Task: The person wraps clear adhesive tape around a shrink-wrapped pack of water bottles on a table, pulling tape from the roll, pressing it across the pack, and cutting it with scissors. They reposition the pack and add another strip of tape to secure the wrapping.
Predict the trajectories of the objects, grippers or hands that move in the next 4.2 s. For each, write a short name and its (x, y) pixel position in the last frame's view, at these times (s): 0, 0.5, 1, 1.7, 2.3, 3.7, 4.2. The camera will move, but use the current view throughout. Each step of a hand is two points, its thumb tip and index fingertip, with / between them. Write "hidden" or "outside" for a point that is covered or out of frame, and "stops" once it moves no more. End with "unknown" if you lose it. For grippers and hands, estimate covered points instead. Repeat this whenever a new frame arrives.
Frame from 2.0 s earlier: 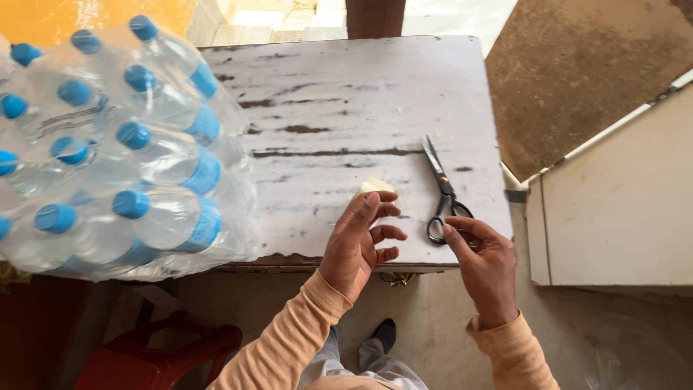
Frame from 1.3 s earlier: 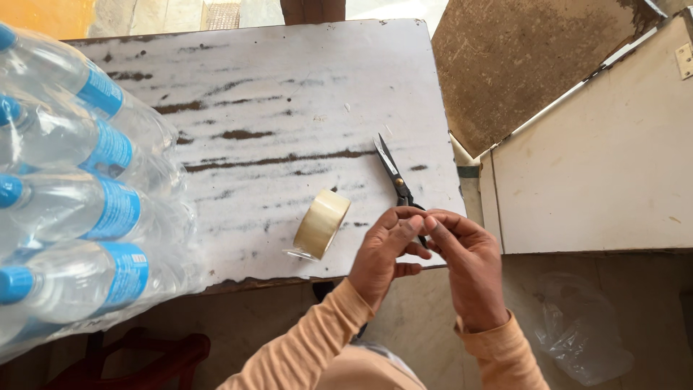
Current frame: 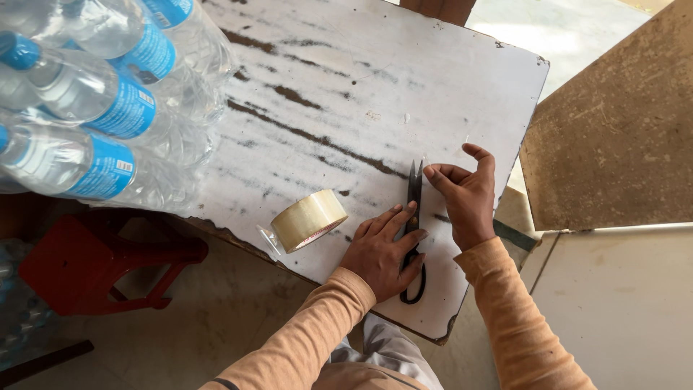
black-handled scissors: (413, 225) (410, 205) stops
small scrap of clear tape: (427, 170) (453, 230) (472, 228) (476, 231) (460, 223) (483, 230) (517, 204)
left hand: (419, 257)/(420, 232) (434, 244)/(424, 223) (456, 237)/(452, 236) (470, 240)/(470, 243) (457, 220)/(460, 231) (477, 225)/(473, 228) (465, 189)/(471, 190)
right hand: (430, 167)/(462, 145) (468, 232)/(477, 200) (474, 242)/(492, 212) (489, 241)/(476, 236) (473, 238)/(515, 198) (485, 250)/(491, 221) (525, 211)/(520, 203)

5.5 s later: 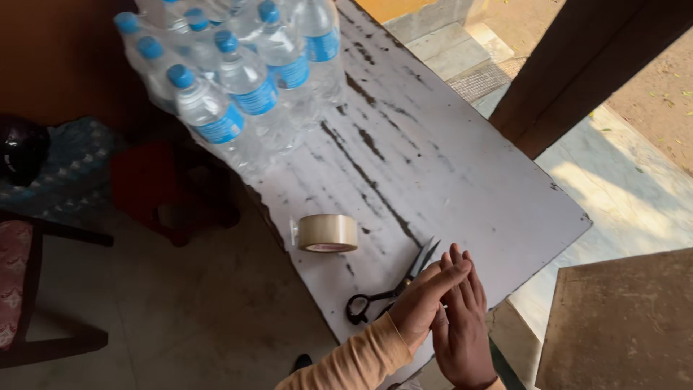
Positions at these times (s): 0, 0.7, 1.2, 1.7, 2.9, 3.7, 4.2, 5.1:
roll of clear tape: (328, 233) (328, 233) (324, 233) (321, 239) (330, 244) (314, 236) (315, 235) (334, 239)
left hand: (457, 264)/(475, 266) (281, 276)/(272, 278) (297, 236)/(296, 222) (293, 238)/(293, 230) (274, 246)/(277, 238) (288, 208)/(304, 223) (302, 234)/(318, 243) (328, 255)/(344, 230)
right hand: (436, 298)/(444, 256) (333, 324)/(342, 330) (323, 252)/(336, 225) (319, 257)/(329, 232) (334, 262)/(337, 235) (311, 254)/(326, 239) (318, 249)/(331, 241) (457, 371)/(455, 367)

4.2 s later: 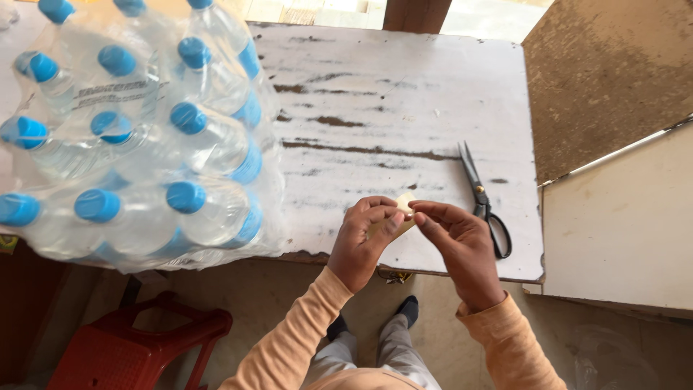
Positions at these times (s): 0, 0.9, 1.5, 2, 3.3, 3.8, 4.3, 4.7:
roll of clear tape: (398, 214) (407, 204) (395, 196) (402, 203) (378, 236) (377, 235) (377, 233) (375, 229)
left hand: (399, 220)/(408, 217) (417, 219)/(403, 192) (392, 192)/(384, 177) (400, 204)/(386, 180) (377, 263)/(360, 224) (378, 262)/(360, 223) (378, 261)/(358, 223) (380, 257)/(363, 220)
right hand: (420, 218)/(414, 205) (544, 205)/(538, 205) (526, 203)/(529, 205) (462, 222)/(478, 207) (406, 258)/(412, 220) (401, 241)/(411, 228) (411, 224)/(413, 218) (401, 221)/(403, 213)

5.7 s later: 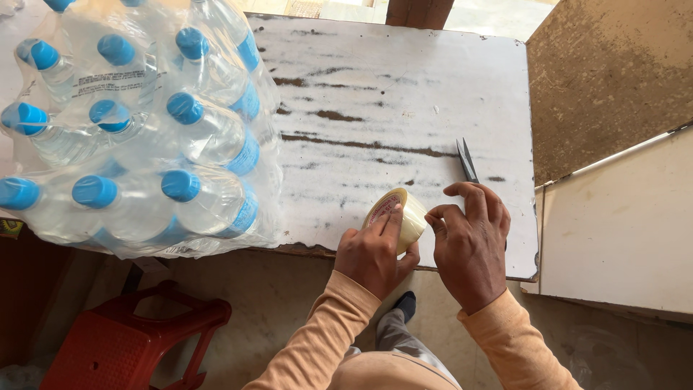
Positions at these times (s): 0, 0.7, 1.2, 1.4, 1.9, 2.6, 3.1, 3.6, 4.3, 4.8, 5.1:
roll of clear tape: (401, 219) (385, 214) (410, 217) (420, 224) (428, 230) (398, 222) (391, 231) (387, 230) (386, 219) (403, 218) (414, 219)
left hand: (410, 245)/(396, 206) (397, 236)/(388, 198) (422, 227)/(419, 191) (422, 213)/(418, 194) (422, 212)/(416, 209) (398, 221)/(390, 208) (379, 217)/(374, 209) (371, 211)/(366, 204) (392, 209)/(390, 191) (410, 207)/(418, 172) (424, 203)/(435, 181)
right hand: (433, 222)/(434, 219) (445, 221)/(448, 219) (443, 208)/(440, 204) (443, 211)/(438, 210) (445, 213)/(440, 214) (422, 216)/(420, 180) (396, 218)/(397, 194) (400, 209)/(401, 205) (410, 205)/(412, 207) (421, 204)/(423, 201) (437, 205)/(436, 200)

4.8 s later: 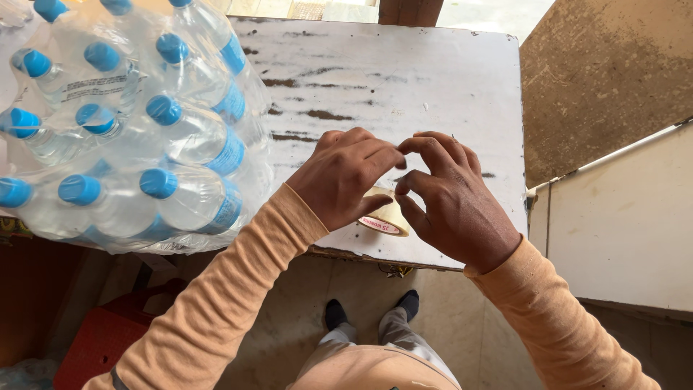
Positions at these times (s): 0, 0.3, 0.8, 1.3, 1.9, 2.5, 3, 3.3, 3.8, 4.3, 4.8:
roll of clear tape: (383, 213) (393, 215) (411, 212) (418, 202) (411, 200) (408, 196) (408, 194) (406, 196) (406, 197) (405, 186) (405, 186)
black-handled scissors: (433, 167) (433, 167) (433, 167) (433, 167) (469, 189) (509, 214) (499, 191) (477, 185) (471, 184) (468, 186) (482, 185)
short strip of clear tape: hidden hidden hidden hidden hidden hidden hidden hidden hidden (422, 112) (360, 141)
left hand: (390, 202)/(397, 167) (404, 198)/(414, 176) (419, 191)/(426, 185) (421, 171)/(426, 175) (422, 166)/(418, 164) (421, 156)/(420, 160) (420, 156)/(420, 160) (420, 159)/(418, 161) (418, 157)/(418, 160) (413, 120)/(410, 118) (345, 141)/(347, 134)
right hand: (401, 199)/(402, 196) (415, 200)/(414, 195) (440, 197)/(439, 195) (470, 196)/(477, 173) (454, 233)/(479, 219) (508, 264)/(520, 220) (504, 257)/(509, 184) (485, 245)/(482, 174) (484, 235)/(482, 173) (477, 230)/(480, 187) (473, 223)/(495, 196)

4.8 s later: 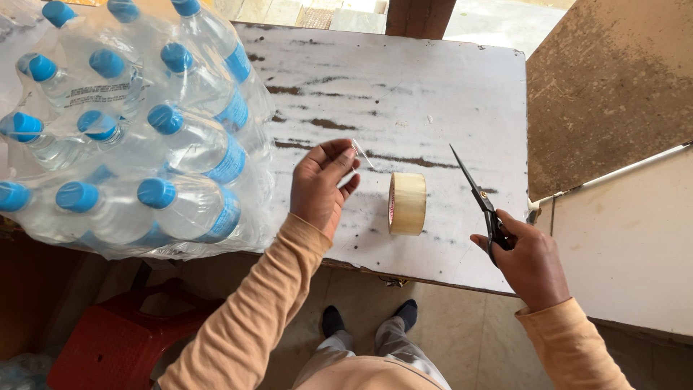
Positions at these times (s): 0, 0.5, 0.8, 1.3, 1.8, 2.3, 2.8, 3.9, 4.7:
black-handled scissors: (484, 203) (466, 195) (456, 190) stops
short strip of clear tape: (363, 154) (371, 195) (365, 198) (339, 236) (299, 282) (280, 279) (296, 180) (201, 89) (188, 104)
left hand: (348, 153)/(350, 146) (367, 190)/(358, 187) (362, 194)/(349, 198) (336, 232)/(324, 238) (278, 274)/(270, 276) (245, 275)/(239, 269) (151, 204)/(144, 180) (133, 150)/(124, 156) (132, 149)/(138, 141)
right hand: (473, 239)/(497, 212) (458, 227)/(479, 213) (461, 229)/(470, 198) (467, 217)/(474, 200) (292, 298)/(302, 273) (288, 281)/(291, 274) (305, 193)/(312, 192) (187, 77)/(226, 89) (179, 99)/(218, 85)

